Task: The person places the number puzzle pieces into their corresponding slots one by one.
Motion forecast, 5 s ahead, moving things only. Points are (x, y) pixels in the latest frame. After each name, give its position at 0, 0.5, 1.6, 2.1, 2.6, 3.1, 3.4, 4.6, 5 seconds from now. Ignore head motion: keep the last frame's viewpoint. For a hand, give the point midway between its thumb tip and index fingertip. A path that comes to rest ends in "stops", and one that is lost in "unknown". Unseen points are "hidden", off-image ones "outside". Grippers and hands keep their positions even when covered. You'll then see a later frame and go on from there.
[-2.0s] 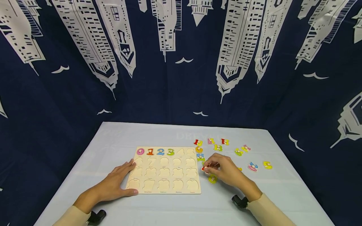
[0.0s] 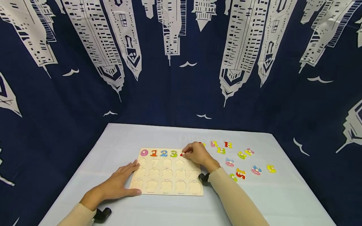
yellow number 5 puzzle piece: (271, 169) (271, 169) hidden (270, 168) (268, 168) (263, 165) (252, 159) (197, 154) (193, 155)
right hand: (187, 154) (198, 152) (260, 163) (271, 167) (272, 167) (268, 163) (256, 159) (202, 154) (197, 156)

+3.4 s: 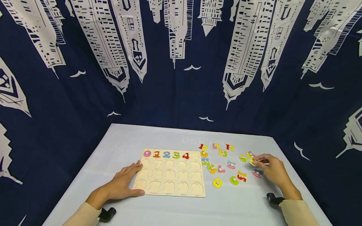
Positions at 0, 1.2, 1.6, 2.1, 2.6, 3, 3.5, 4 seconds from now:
yellow number 5 puzzle piece: (253, 162) (200, 156) (195, 157) stops
right hand: (257, 161) (204, 156) (199, 158) (199, 157) (204, 150) (210, 152) (208, 154) (202, 151)

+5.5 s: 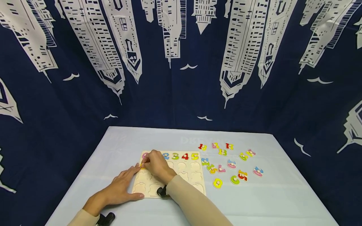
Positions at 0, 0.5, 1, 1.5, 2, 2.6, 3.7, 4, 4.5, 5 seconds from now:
pink number 7 puzzle piece: (222, 169) (222, 169) (222, 169) (221, 169) (221, 169) (214, 164) (159, 167) (157, 165) stops
right hand: (147, 165) (156, 161) (198, 156) (220, 169) (222, 169) (217, 162) (163, 166) (162, 165) (161, 166) (174, 166)

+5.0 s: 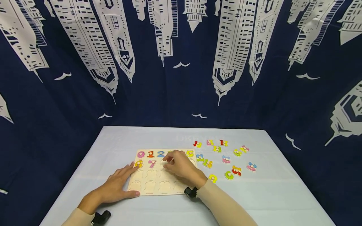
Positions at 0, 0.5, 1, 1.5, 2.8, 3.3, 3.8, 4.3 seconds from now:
yellow number 8 puzzle piece: (213, 179) (212, 179) (210, 179) (209, 179) (164, 164) stops
right hand: (169, 164) (201, 173) (213, 180) (212, 179) (168, 164) (167, 162) (174, 163) (207, 169)

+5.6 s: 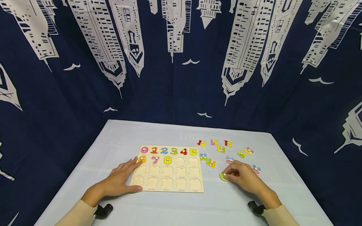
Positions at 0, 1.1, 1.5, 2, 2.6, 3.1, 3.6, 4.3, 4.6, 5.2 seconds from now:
green number 9 puzzle piece: (224, 176) (182, 160) stops
blue and pink number 10 puzzle piece: (230, 159) (230, 159) (230, 159) (230, 159) (230, 159) (230, 159) (229, 160) (229, 160) (228, 159) (216, 156)
right hand: (228, 176) (186, 160) (184, 162) (184, 162) (190, 166) (201, 169) (224, 160) (234, 161) (233, 160) (220, 158)

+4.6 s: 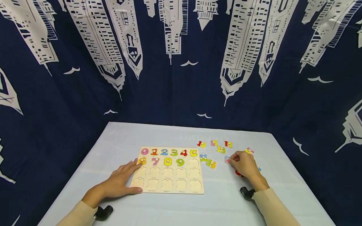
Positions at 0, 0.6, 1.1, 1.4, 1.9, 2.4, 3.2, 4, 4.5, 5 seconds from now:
blue and pink number 10 puzzle piece: (228, 160) (215, 157) (196, 161) (193, 164) stops
red and yellow number 11 puzzle piece: (228, 144) (228, 144) (228, 144) (228, 144) (228, 144) (228, 144) (228, 145) (228, 147) (219, 152) (195, 158)
right hand: (233, 161) (219, 158) (202, 162) (198, 163) (199, 163) (201, 160) (232, 146) (230, 147) (219, 152) (196, 160)

